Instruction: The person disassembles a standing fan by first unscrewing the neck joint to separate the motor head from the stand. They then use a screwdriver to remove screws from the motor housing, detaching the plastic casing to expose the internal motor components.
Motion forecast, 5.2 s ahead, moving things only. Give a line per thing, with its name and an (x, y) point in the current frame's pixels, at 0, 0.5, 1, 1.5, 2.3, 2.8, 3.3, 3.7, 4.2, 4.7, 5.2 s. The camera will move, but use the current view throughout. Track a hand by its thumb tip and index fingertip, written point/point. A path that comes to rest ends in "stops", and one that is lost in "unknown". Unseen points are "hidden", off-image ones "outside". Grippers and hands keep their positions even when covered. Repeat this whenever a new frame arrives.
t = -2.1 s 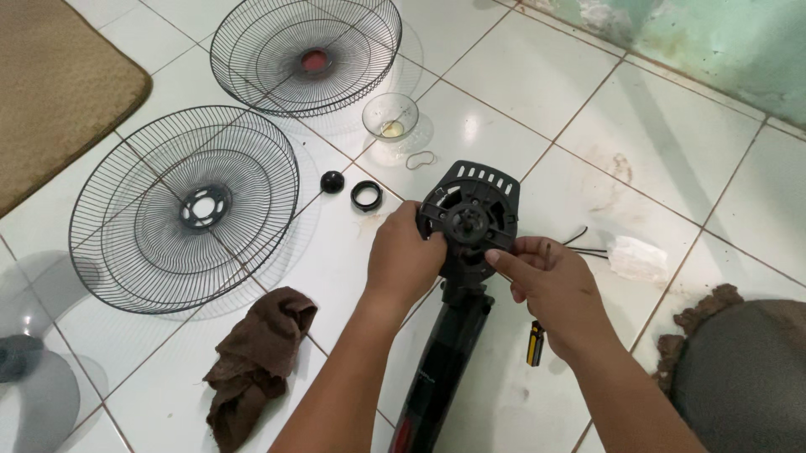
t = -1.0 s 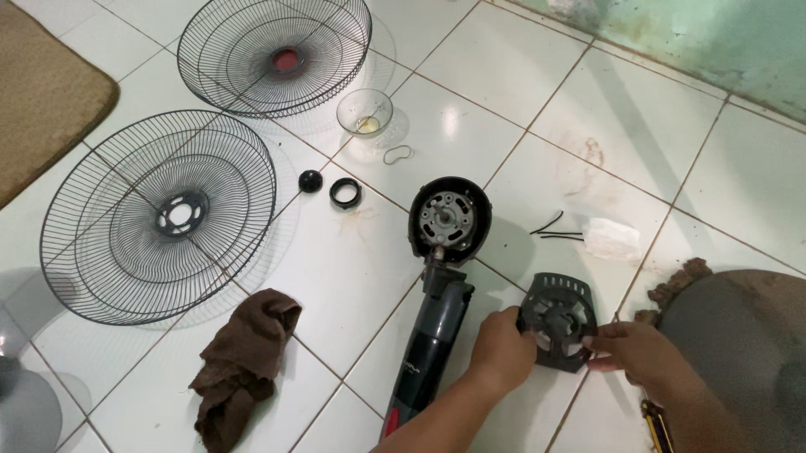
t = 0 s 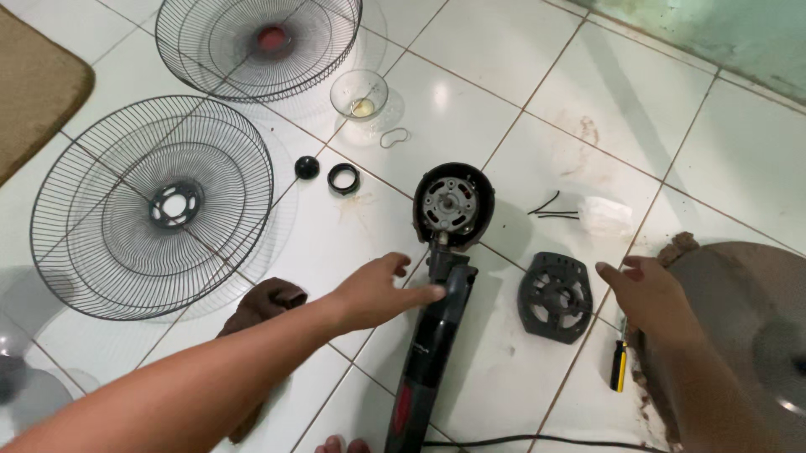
black fan motor head with stand pole: (453, 206) (456, 206) (447, 199) (434, 147) (430, 154) (423, 157) (426, 159) (425, 165) (427, 170) (433, 170) (472, 197)
left hand: (433, 293)/(403, 265) (467, 274)/(470, 267) (429, 274)/(458, 267) (367, 193)/(428, 193) (376, 199)/(417, 197) (364, 198)/(412, 200) (369, 202)/(410, 211) (374, 204)/(411, 215) (380, 208)/(412, 216) (406, 234)/(411, 196) (440, 266)/(413, 152)
right hand: (599, 268)/(627, 264) (515, 212)/(493, 237) (506, 161)/(473, 186) (479, 178)/(515, 144) (486, 104)/(483, 116) (627, 51)/(491, 98) (482, 119)/(475, 118) (484, 114)/(476, 129) (489, 120)/(484, 138) (508, 131)/(492, 142) (543, 142)/(521, 150)

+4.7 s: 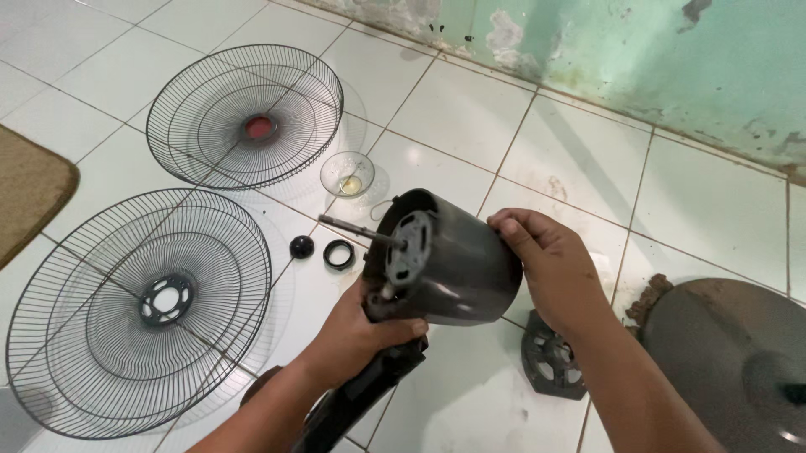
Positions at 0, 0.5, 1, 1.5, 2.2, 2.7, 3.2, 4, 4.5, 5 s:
black fan motor head with stand pole: (441, 259) (480, 281) (467, 278) (475, 289) (493, 305) (491, 305) (441, 323) (421, 328) (428, 332) (432, 326)
left hand: (422, 323)/(418, 281) (459, 354)/(420, 243) (471, 350)/(448, 293) (473, 358)/(430, 268) (476, 383)/(440, 274) (474, 383)/(436, 275) (379, 366)/(414, 332) (353, 358)/(403, 343) (359, 362)/(407, 336) (370, 363)/(407, 339)
right hand: (504, 220)/(489, 227) (533, 225)/(513, 231) (528, 233)/(508, 247) (542, 240)/(516, 242) (549, 257)/(534, 257) (556, 256)/(523, 255) (495, 280)/(515, 324) (470, 299)/(471, 303) (484, 310)/(475, 299) (498, 287)/(509, 301)

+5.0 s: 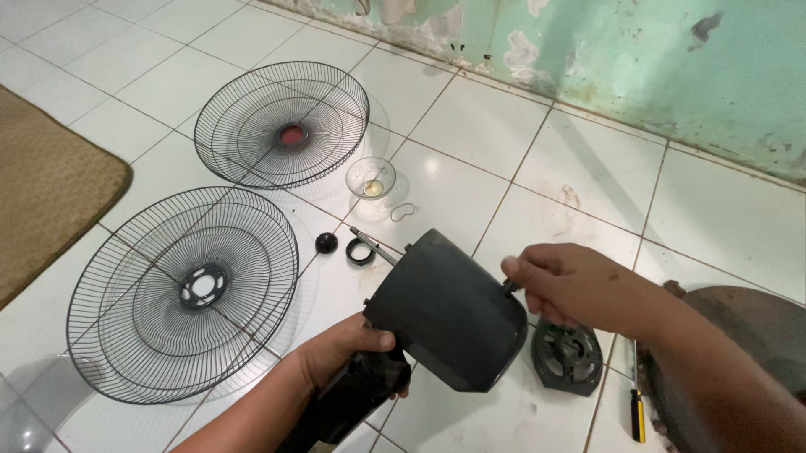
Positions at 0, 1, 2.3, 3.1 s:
black fan motor head with stand pole: (447, 311) (447, 310) (425, 317) (446, 339)
left hand: (390, 338)/(423, 326) (392, 337)/(424, 326) (340, 311)/(408, 363) (366, 307)/(435, 353)
right hand: (509, 276)/(520, 291) (505, 284)/(519, 301) (456, 251)/(468, 288) (461, 250)/(489, 293)

